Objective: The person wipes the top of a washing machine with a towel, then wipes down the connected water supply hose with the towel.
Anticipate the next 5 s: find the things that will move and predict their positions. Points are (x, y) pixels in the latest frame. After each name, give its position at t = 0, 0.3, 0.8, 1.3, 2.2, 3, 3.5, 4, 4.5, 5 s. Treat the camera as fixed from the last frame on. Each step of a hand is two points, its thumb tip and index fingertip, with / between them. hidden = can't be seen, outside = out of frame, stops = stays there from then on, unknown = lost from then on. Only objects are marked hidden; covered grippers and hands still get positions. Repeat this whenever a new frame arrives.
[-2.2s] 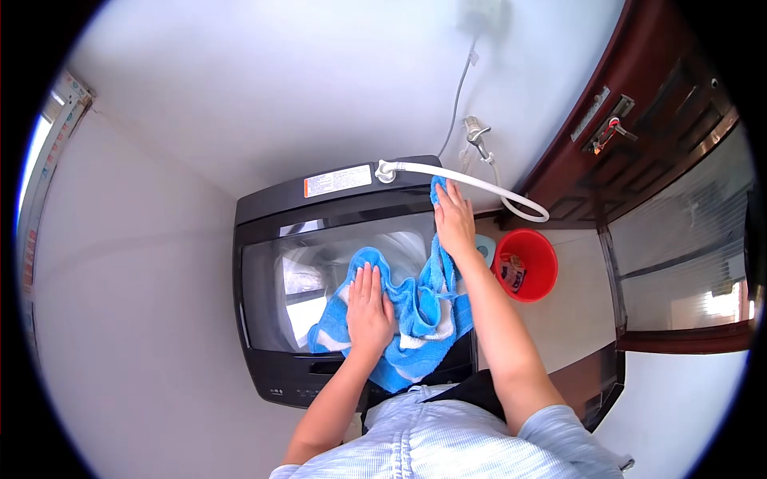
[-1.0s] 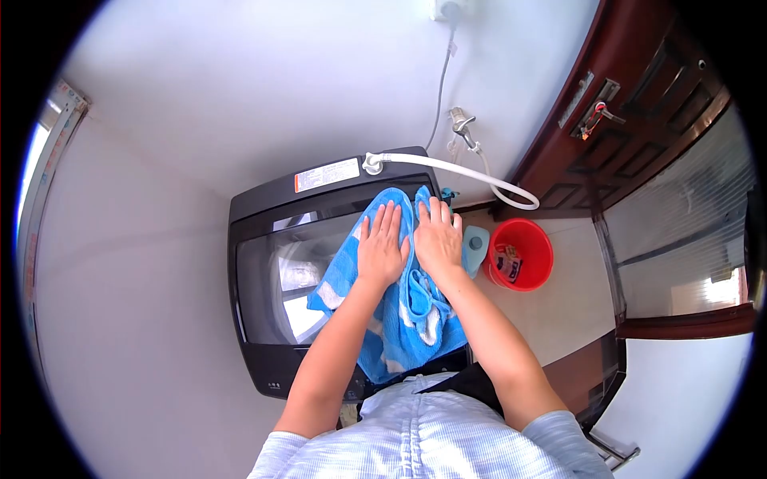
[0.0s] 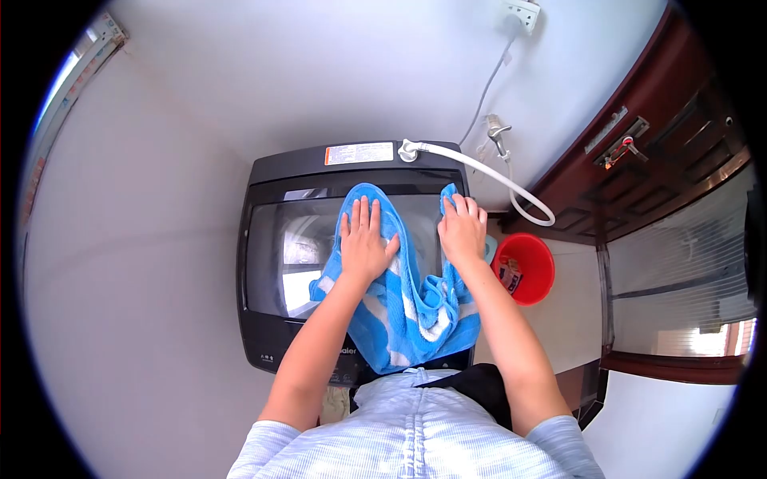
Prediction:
blue and white striped towel: (395, 293) (399, 306) (410, 298) (411, 296) (406, 288) (418, 279) (423, 279) (438, 252) (435, 240) (425, 243)
left hand: (394, 235)/(372, 201) (398, 282)/(385, 244) (423, 266)/(406, 222) (416, 267)/(397, 225) (432, 243)/(419, 201) (420, 250)/(399, 218) (417, 252)/(400, 219) (428, 190)/(422, 164) (446, 157)/(444, 148) (446, 157)/(443, 146)
right hand: (444, 220)/(447, 199) (445, 285)/(444, 258) (446, 233)/(447, 211) (454, 249)/(457, 223) (449, 220)/(451, 197) (437, 150)/(439, 134) (503, 191)/(506, 179) (457, 159)/(460, 152) (477, 170)/(477, 160) (467, 167)/(471, 159)

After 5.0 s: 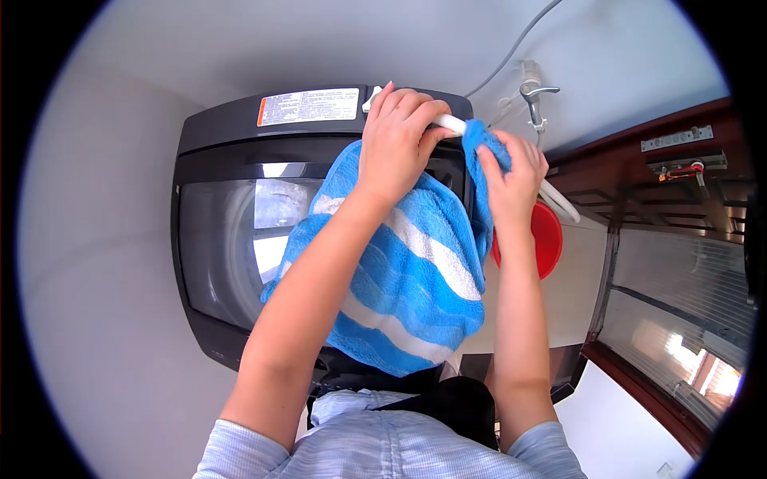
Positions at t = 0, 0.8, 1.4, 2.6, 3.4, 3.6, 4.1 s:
blue and white striped towel: (393, 266) (393, 268) (408, 265) (439, 272) (407, 260) (418, 263) (461, 274)
white water supply hose: (549, 192) (511, 158) (556, 197) (583, 230) (555, 212) stops
left hand: (448, 129)/(444, 110) (449, 131)/(442, 113) (448, 131)/(447, 115) (442, 125)/(441, 111) (448, 128)/(442, 107) (448, 126)/(435, 98) (543, 223)/(531, 214)
right hand: (481, 148)/(491, 135) (532, 183)/(537, 167) (492, 157)/(502, 150) (525, 195)/(539, 201) (563, 234)/(566, 228) (573, 230)/(576, 222) (590, 235)/(591, 215)

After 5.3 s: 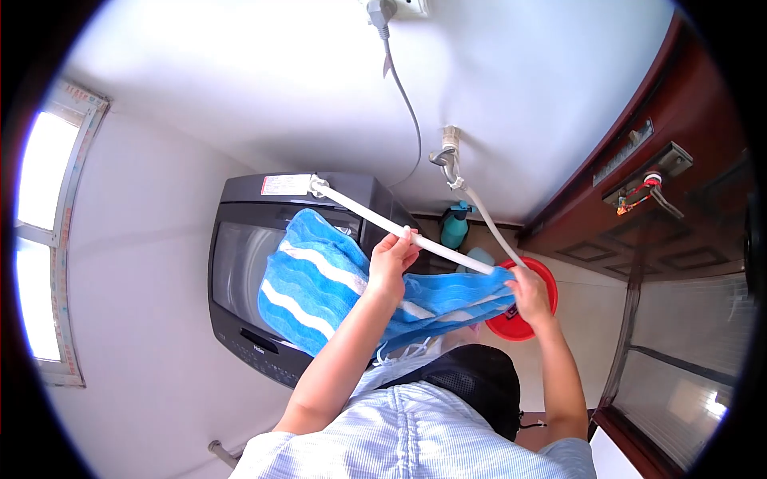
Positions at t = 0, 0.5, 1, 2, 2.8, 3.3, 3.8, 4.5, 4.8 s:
blue and white striped towel: (345, 287) (354, 285) (369, 294) (369, 293) (418, 300) (460, 293) (463, 300) (465, 306) (471, 308)
white water supply hose: (473, 265) (499, 262) (507, 290) (450, 291) (470, 266) (481, 274) (466, 267) (464, 274) (491, 289)
left hand: (407, 229)/(416, 232) (487, 248)/(489, 264) (487, 265)/(490, 278) (461, 299)/(465, 305) (384, 300)/(385, 301) (435, 244)/(440, 259) (460, 257)/(465, 263) (457, 263)/(463, 268) (456, 262)/(463, 268)
right hand: (506, 281)/(512, 275) (528, 264)/(523, 264) (531, 289)/(526, 288) (472, 300)/(471, 288) (502, 264)/(496, 265) (513, 267)/(507, 268) (489, 269)/(487, 273) (479, 270)/(475, 282) (519, 284)/(508, 296)

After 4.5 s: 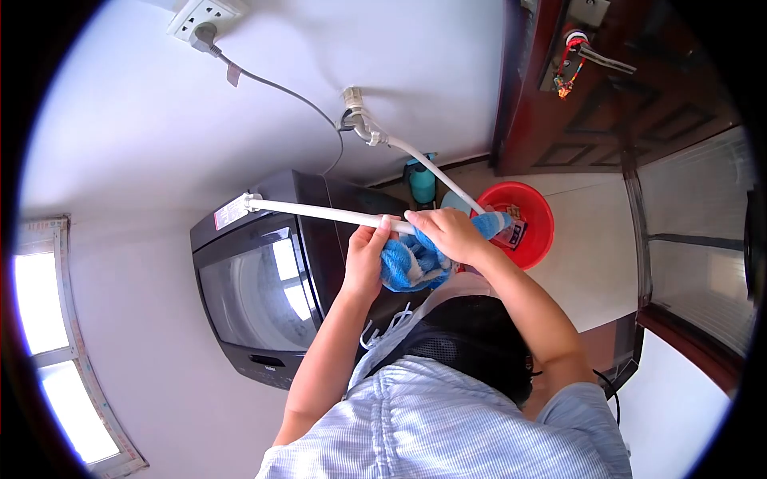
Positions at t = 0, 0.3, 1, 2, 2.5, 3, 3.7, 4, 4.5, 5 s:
blue and white striped towel: (417, 259) (432, 257) (435, 263) (460, 230) (486, 250) (462, 232) (473, 241) (463, 238) (450, 224) (431, 210)
white water supply hose: (401, 226) (446, 230) (447, 242) (448, 260) (459, 251) (457, 259) (451, 254) (450, 267) (450, 272) (440, 262)
left hand: (386, 218)/(399, 221) (384, 218)/(398, 221) (398, 224)/(404, 230) (464, 237)/(468, 245) (471, 226)/(478, 236) (467, 231)/(472, 240) (466, 235)/(467, 243) (460, 247)/(462, 254) stops
right hand: (414, 216)/(423, 229) (479, 213)/(477, 229) (486, 219)/(481, 216) (452, 185)/(463, 187) (489, 202)/(485, 206) (464, 194)/(469, 206) (486, 221)/(479, 226) (474, 198)/(473, 206) (436, 171)/(439, 168) (387, 148)/(391, 142)

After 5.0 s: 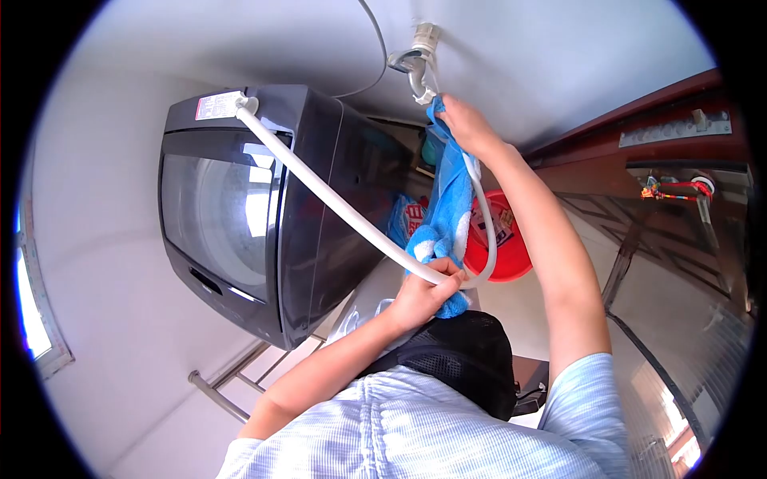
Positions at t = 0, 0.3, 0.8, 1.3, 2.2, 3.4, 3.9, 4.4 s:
blue and white striped towel: (447, 213) (449, 213) (462, 247) (452, 237) (464, 208) (445, 206) (444, 205) (447, 232)
right hand: (434, 112)/(442, 107) (443, 118)/(445, 109) (484, 211)/(475, 220) (466, 178)/(458, 187) (560, 166)/(547, 142) (451, 122)/(447, 115) (440, 121)/(454, 107) (464, 185)/(464, 186)

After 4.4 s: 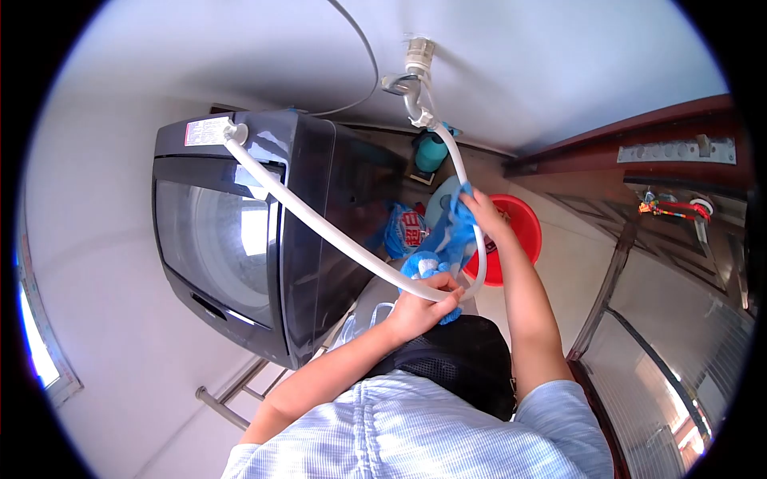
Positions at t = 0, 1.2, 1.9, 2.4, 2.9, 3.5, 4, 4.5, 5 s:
blue and white striped towel: (446, 249) (431, 225) (445, 259) (433, 217) (428, 217) (438, 228) stops
right hand: (460, 197)/(460, 198) (451, 119)/(446, 138) (475, 197)/(469, 218) (440, 115)/(436, 141) (424, 97)/(417, 114) (437, 145)/(445, 133) (419, 127)/(429, 117) (431, 118)/(423, 128) (418, 127)/(429, 120)

